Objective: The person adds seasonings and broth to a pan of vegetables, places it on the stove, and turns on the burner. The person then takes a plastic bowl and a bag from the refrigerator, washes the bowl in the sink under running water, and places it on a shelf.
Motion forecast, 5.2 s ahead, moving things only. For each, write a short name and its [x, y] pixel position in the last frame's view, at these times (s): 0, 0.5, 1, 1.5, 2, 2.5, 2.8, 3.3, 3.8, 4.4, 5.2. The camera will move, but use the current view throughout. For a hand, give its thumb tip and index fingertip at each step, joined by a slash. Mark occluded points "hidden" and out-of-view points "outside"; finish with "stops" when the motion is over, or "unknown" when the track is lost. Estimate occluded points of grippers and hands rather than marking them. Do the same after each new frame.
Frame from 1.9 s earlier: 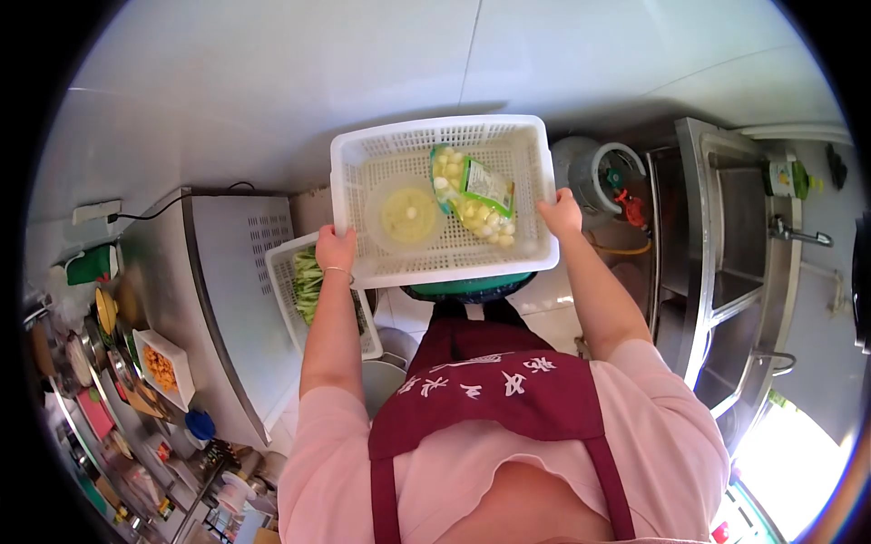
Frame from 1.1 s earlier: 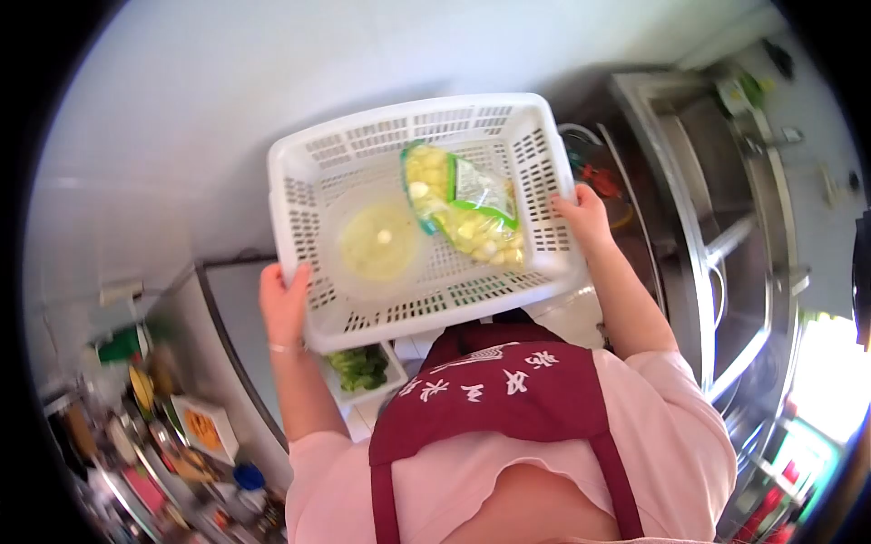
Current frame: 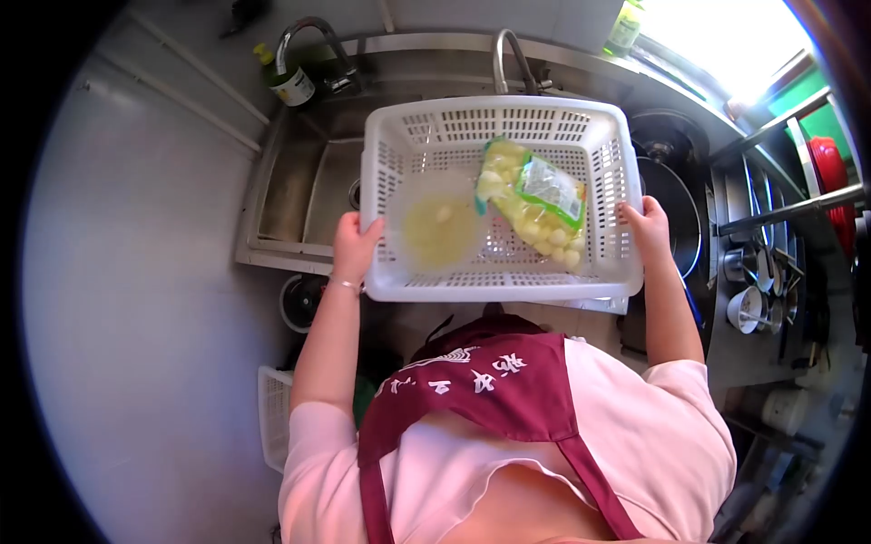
white perforated plastic basket: [501, 199] [498, 215] stops
clear plastic bowl: [438, 224] [438, 224] [438, 224] [453, 242] [463, 232] [410, 245] [374, 261] [328, 268] [246, 246] [214, 263] [272, 217]
green-labeled bag of quail eggs: [533, 201] [533, 201] [533, 201] [517, 239] [559, 231] [481, 277] [508, 228] stops
peeled quail egg: [444, 214] [444, 214] [444, 214] [444, 214] [444, 214] [444, 214] [404, 227] [337, 252] [427, 244] [435, 262] hidden
left hand: [380, 221]/[371, 220] [367, 284]/[351, 281] [393, 253]/[382, 245] [413, 238]/[416, 232] [433, 249]/[444, 235] [338, 296]/[355, 277] [280, 327]/[294, 308] [244, 339]/[252, 320] [205, 308]/[191, 290] [198, 348]/[174, 336] [193, 267]/[205, 263]
right hand: [621, 207]/[625, 206] [601, 277]/[611, 272] [551, 248]/[568, 233] [518, 236]/[516, 219] [588, 226]/[579, 214] [479, 266]/[470, 251] [347, 333]/[343, 325] [260, 349]/[250, 337] [324, 313]/[325, 302] [399, 316]/[391, 310] [203, 221]/[205, 210]

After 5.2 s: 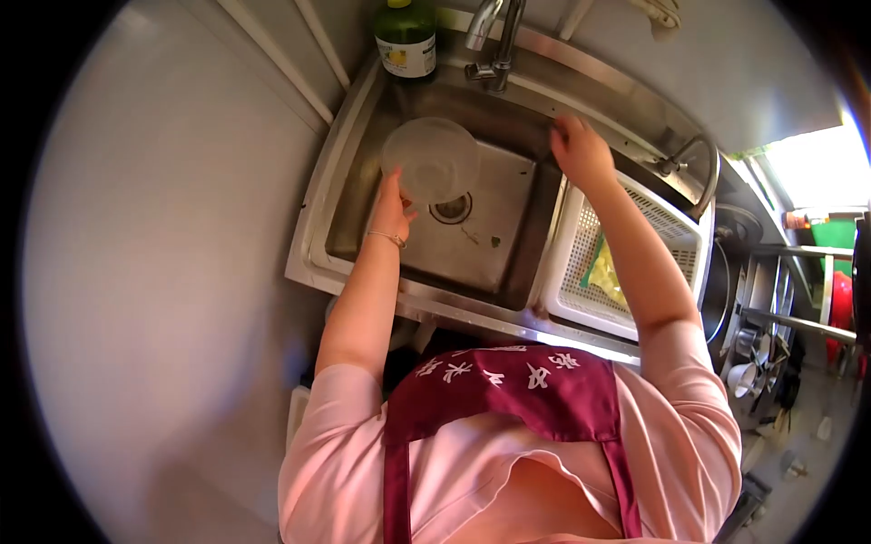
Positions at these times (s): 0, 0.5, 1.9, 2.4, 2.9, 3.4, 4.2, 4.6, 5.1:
clear plastic bowl: [430, 160] [425, 140] [420, 199] [432, 193] [425, 180] [395, 176] [425, 191] [425, 197] [433, 190]
left hand: [398, 170]/[403, 174] [394, 148]/[392, 147] [373, 192]/[374, 188] [418, 159]/[415, 149] [391, 161]/[398, 173] [405, 188]/[378, 155] [424, 216]/[419, 175] [399, 182]/[387, 187] [408, 188]/[397, 178]
right hand: [553, 134]/[559, 123] [453, 62]/[462, 54] [456, 202]/[454, 194] [456, 207]/[440, 212] [453, 194]/[453, 197] [423, 179]/[419, 180] [460, 77]/[470, 63] [461, 68]/[471, 71] [479, 69]/[486, 58]

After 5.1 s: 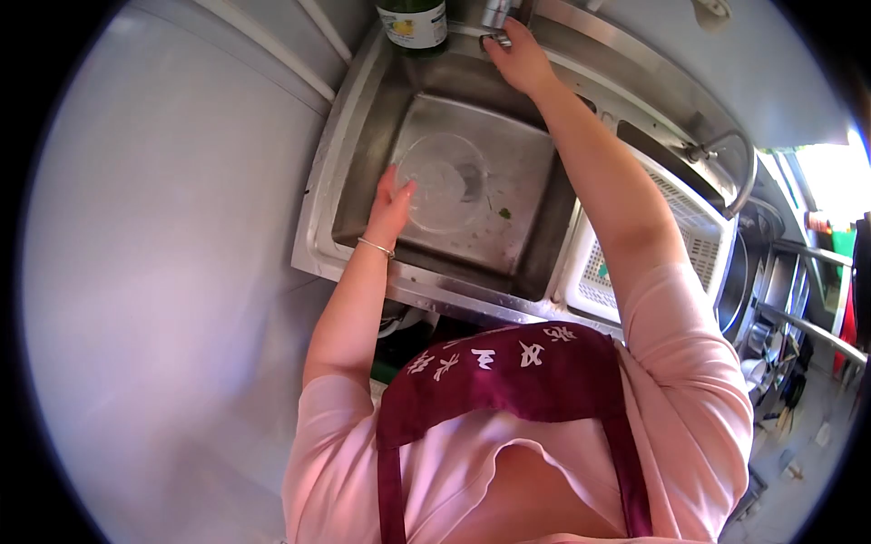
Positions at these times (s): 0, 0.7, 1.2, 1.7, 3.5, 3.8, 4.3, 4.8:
clear plastic bowl: [441, 182] [585, 126] [709, 275] [725, 292] [751, 517] outside outside outside
peeled quail egg: hidden hidden [732, 355] [732, 355] outside outside outside outside
chrome faucet handle: [497, 39] [537, 34] [537, 34] [537, 34] hidden hidden hidden hidden
left hand: [411, 183]/[398, 169] [567, 160]/[597, 121] [713, 306]/[685, 260] [732, 323]/[695, 283] [749, 525]/[752, 509] outside outside outside
right hand: [490, 40]/[497, 27] [703, 285]/[705, 274] [735, 392]/[735, 385] [720, 347]/[714, 340] outside outside outside outside

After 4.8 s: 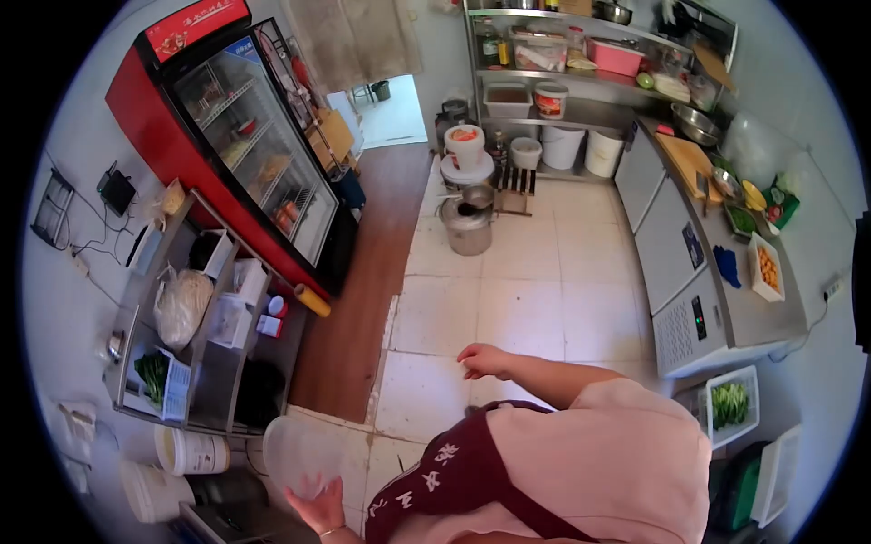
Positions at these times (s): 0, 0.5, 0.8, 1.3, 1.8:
clear plastic bowl: [302, 456] [193, 383] [170, 327] [207, 259] [169, 255]
peeled quail egg: [391, 474] [258, 323] [226, 288] [239, 233] [246, 213]
left hand: [283, 487]/[303, 471] [184, 403]/[200, 398] [161, 339]/[173, 339] [192, 267]/[202, 269] [160, 263]/[167, 264]
right hand: [465, 366]/[459, 362] [271, 321]/[270, 322] [238, 287]/[238, 288] [249, 229]/[250, 233] [252, 216]/[253, 218]

